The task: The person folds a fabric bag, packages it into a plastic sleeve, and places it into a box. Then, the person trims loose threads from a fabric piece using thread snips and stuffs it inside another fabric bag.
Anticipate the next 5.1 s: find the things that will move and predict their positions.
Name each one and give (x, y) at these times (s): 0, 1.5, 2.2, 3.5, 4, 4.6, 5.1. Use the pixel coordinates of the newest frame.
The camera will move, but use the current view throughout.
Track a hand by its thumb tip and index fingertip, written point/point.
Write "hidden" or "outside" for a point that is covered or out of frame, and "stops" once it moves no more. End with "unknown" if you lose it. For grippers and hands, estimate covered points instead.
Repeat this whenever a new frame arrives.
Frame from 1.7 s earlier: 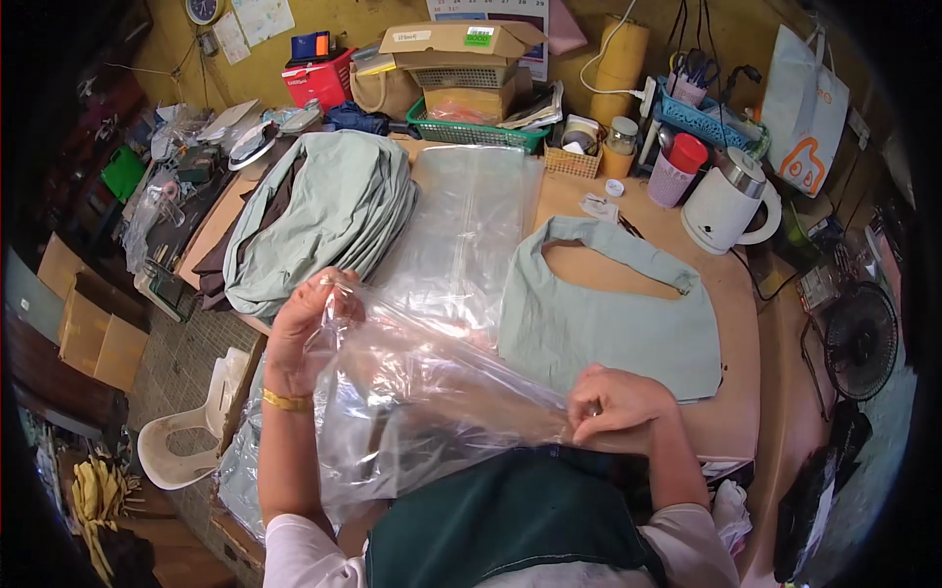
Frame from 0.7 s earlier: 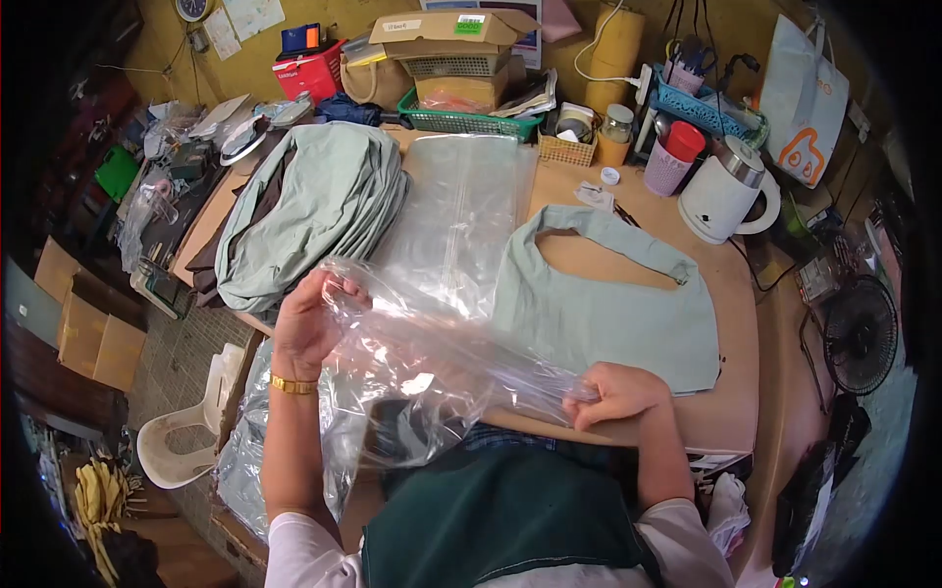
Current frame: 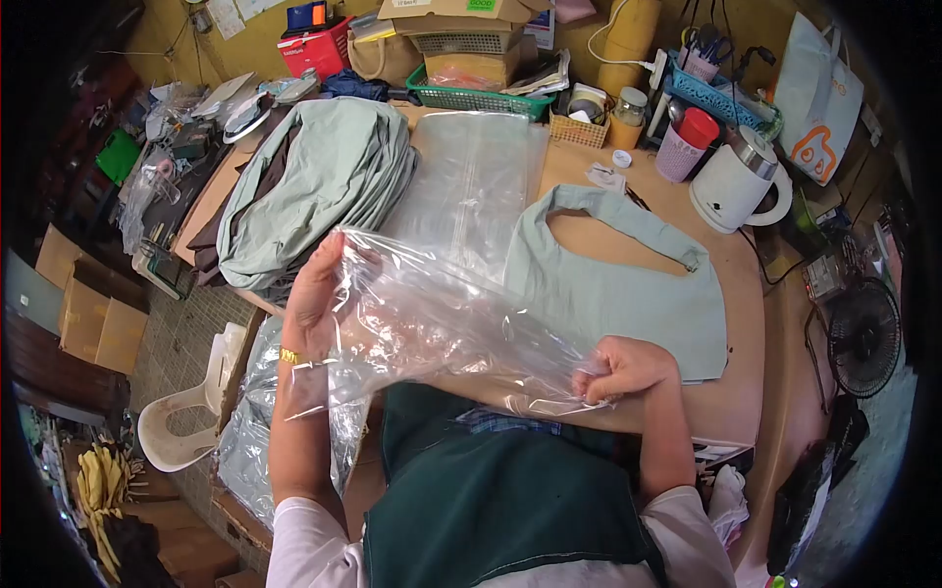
clear plastic sleeve: (449, 326) (510, 347) (467, 355) (595, 354) (628, 243) (653, 258) (681, 306)
light green fabric shoulder bag: (615, 306) (615, 306) (615, 306) (615, 306) (629, 317) (619, 332) (615, 330)
left hand: (334, 233)/(357, 236) (370, 340)/(396, 290) (343, 300)/(365, 288) (448, 393)/(447, 355) (557, 335)/(549, 319) (590, 337)/(573, 295) (602, 401)/(594, 348)
right hand: (586, 393)/(592, 398) (627, 367)/(616, 353) (589, 426)/(587, 433) (750, 361)/(736, 335) (670, 351)/(684, 313) (640, 415)/(670, 359) (686, 378)/(683, 369)

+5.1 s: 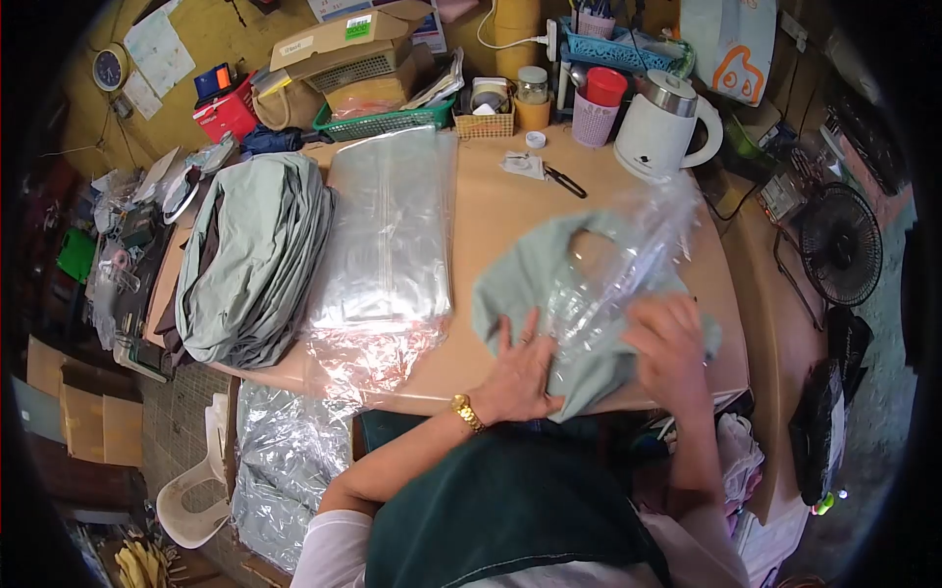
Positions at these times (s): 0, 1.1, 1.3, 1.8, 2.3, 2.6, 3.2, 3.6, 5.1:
clear plastic sleeve: (621, 272) (388, 191) (443, 195) (439, 224) (490, 276) (521, 320) (508, 357) (557, 331) (615, 342)
light green fabric shoulder bag: (552, 316) (674, 217) (651, 235) (463, 246) (487, 250) (513, 292) (476, 289) (554, 273) (599, 275)
left hand: (563, 389)/(541, 338) (286, 252)/(308, 167) (354, 270)/(395, 173) (431, 321)/(499, 271) (493, 426)/(508, 362) (482, 474)/(530, 430) (644, 277)/(635, 274) (682, 304)/(678, 280) (561, 417)/(562, 395)
right hand: (637, 347)/(630, 340) (748, 245)/(742, 215) (733, 257)/(728, 226) (510, 212)/(478, 208) (484, 277)/(474, 246) (463, 276)/(472, 234) (428, 349)/(400, 315) (520, 278)/(522, 222) (519, 293)/(528, 261)

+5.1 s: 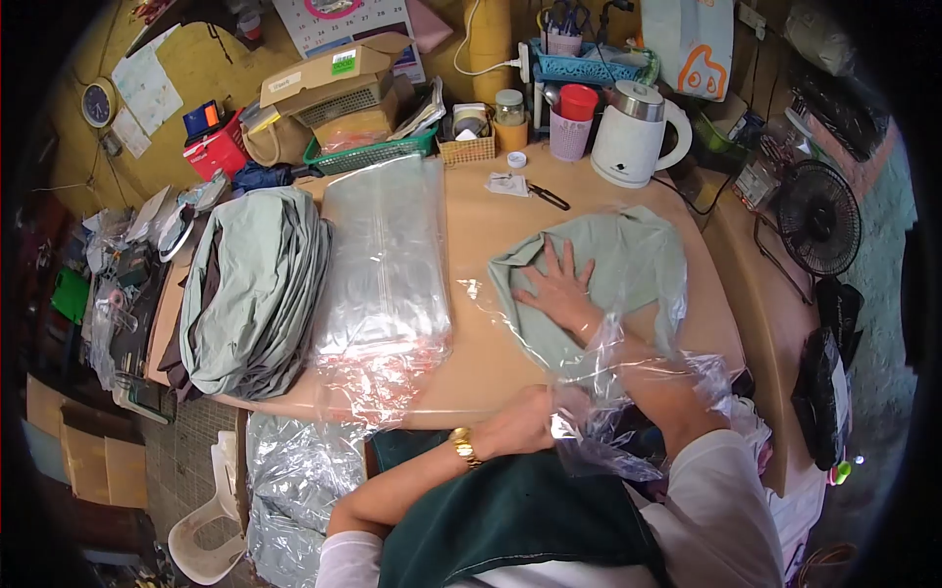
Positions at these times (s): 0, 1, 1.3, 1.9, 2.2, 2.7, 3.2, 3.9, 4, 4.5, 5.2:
clear plastic sleeve: (611, 338) (586, 355) (578, 353) (574, 350) (513, 279) (449, 350) (434, 272) (490, 319) (507, 303) (483, 316) (493, 313)
light green fabric shoulder bag: (589, 279) (544, 328) (545, 331) (540, 322) (462, 260) (391, 360) (350, 315) (403, 344) (392, 330) (423, 339) (424, 341)
left hand: (569, 411)/(568, 390) (466, 360)/(432, 333) (446, 347)/(420, 323) (491, 291)/(466, 298) (382, 253)/(374, 266) (345, 397)/(348, 390) (329, 384)/(324, 380) (448, 318)/(420, 269) (473, 323)/(456, 277) (382, 245)/(356, 243) (419, 266)/(390, 232)
right hand: (516, 304)/(521, 273) (542, 289)/(560, 245) (556, 285)/(577, 240) (552, 272)/(571, 228) (462, 196)/(469, 157) (507, 439)/(478, 415) (625, 262)/(616, 264) (681, 270)/(690, 238) (565, 283)/(564, 248) (563, 262)/(570, 234) (595, 271)/(635, 238)

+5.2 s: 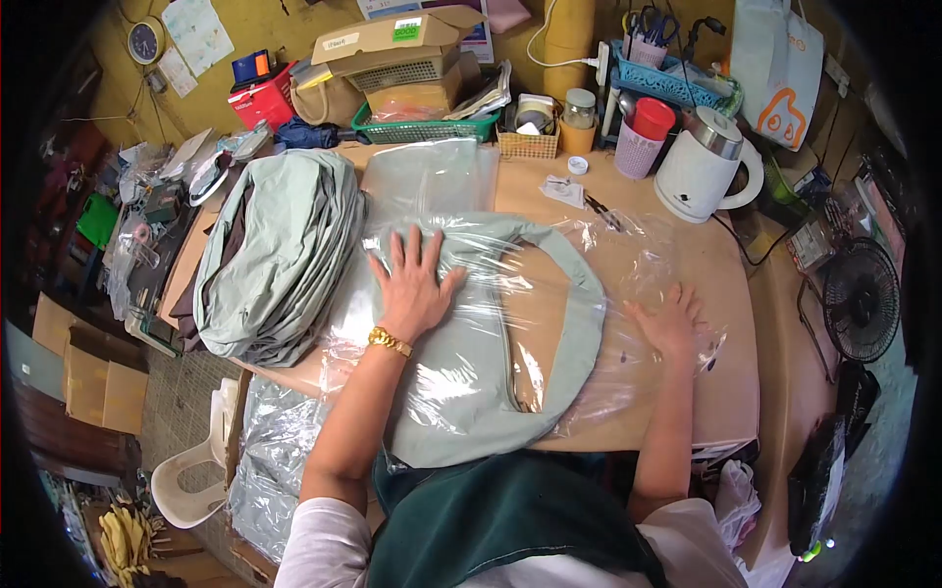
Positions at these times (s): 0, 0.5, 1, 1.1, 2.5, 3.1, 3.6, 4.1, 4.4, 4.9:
clear plastic sleeve: (523, 331) (514, 330) (537, 216) (525, 180) (315, 420) (322, 410) (483, 390) (455, 393) (489, 400) (541, 397)
light green fabric shoulder bag: (445, 345) (448, 338) (477, 308) (489, 290) (262, 475) (279, 461) (361, 434) (378, 415) (380, 433) (410, 488)
left hand: (454, 265)/(430, 223) (313, 440)/(307, 399) (198, 393)/(191, 340) (273, 320)/(277, 289) (158, 398)/(141, 351) (284, 283)/(244, 247) (520, 320)/(506, 288) (402, 289)/(339, 241) (305, 293)/(252, 252) (79, 133)/(137, 156)
right hand: (637, 307)/(685, 281) (644, 342)/(651, 303) outside outside (592, 335)/(608, 315) (451, 348)/(444, 334) (750, 349)/(760, 328) (665, 416)/(660, 401) (729, 363)/(739, 335) (800, 281)/(782, 267)

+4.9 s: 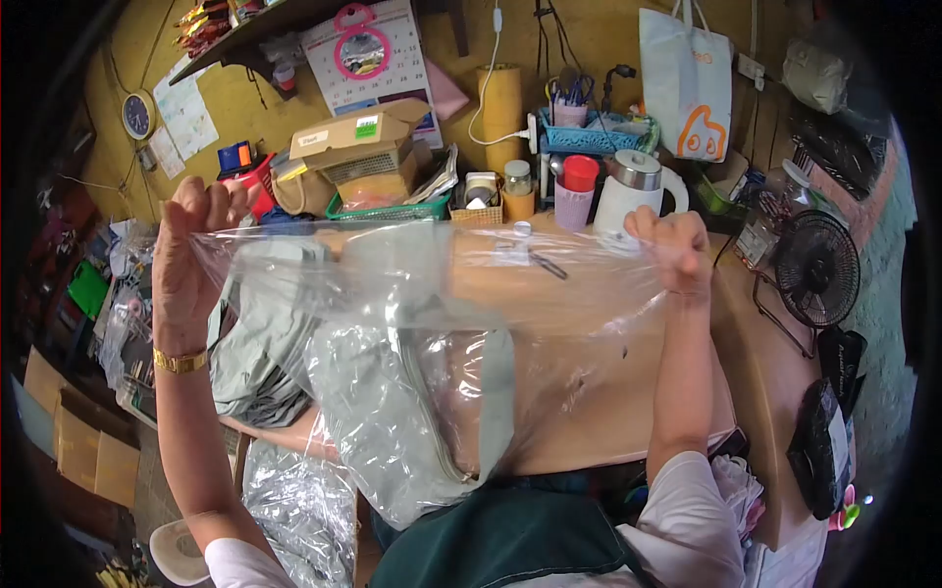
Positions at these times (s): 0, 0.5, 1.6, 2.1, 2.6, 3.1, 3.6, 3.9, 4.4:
clear plastic sleeve: (449, 353) (448, 362) (406, 404) (402, 403) (405, 403) (407, 396) (393, 388) stops
light green fabric shoulder bag: (375, 419) (381, 416) (365, 401) stops
left hand: (167, 196)/(202, 223) (293, 273)/(262, 262) (450, 355)/(447, 293) (455, 377)/(462, 363) (463, 362)/(471, 352) (458, 384)/(453, 382) (480, 390)/(454, 348) (479, 387)/(476, 366) (472, 385)/(471, 371)
right hand: (679, 259)/(670, 256) (632, 278)/(641, 257) (493, 300)/(499, 299) (472, 322)/(474, 316) (486, 309)/(450, 301) (521, 302)/(519, 287) (451, 376)/(449, 368) (495, 349)/(484, 352) (486, 366)/(489, 364)

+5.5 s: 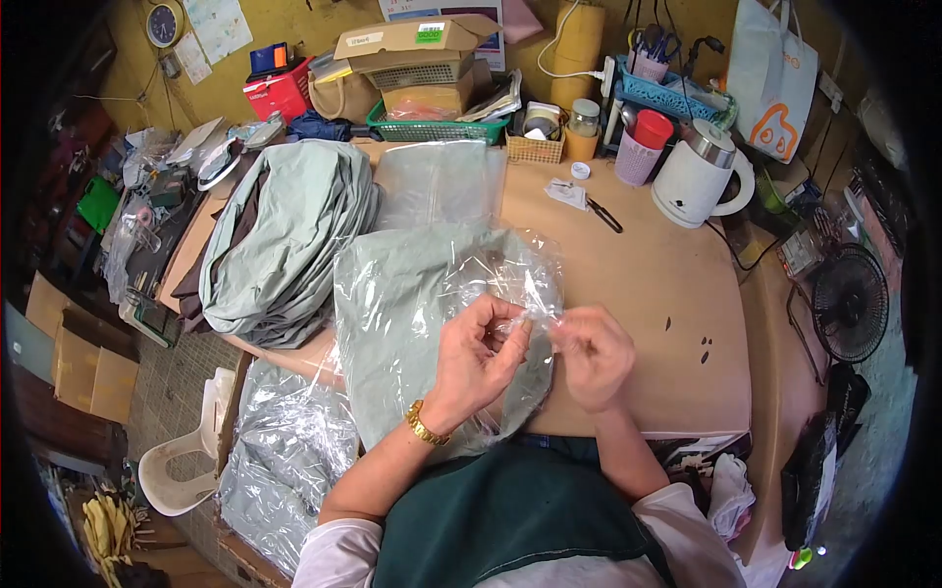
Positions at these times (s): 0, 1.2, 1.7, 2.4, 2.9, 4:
clear plastic sleeve: (442, 331) (448, 333) (453, 344) (503, 258) (517, 306) (488, 308)
light green fabric shoulder bag: (397, 331) (404, 328) (409, 340) (631, 287) (628, 296) (593, 309)
left hand: (527, 327)/(520, 319) (546, 343)/(558, 320) (544, 287)/(531, 277) (319, 247)/(322, 237) (408, 238)/(408, 253) (310, 335)/(305, 330)
right hand: (549, 337)/(553, 329) (573, 320)/(561, 332) (608, 288)/(599, 283) (655, 312)/(656, 277) (566, 247)/(567, 223) (596, 200)/(595, 195)

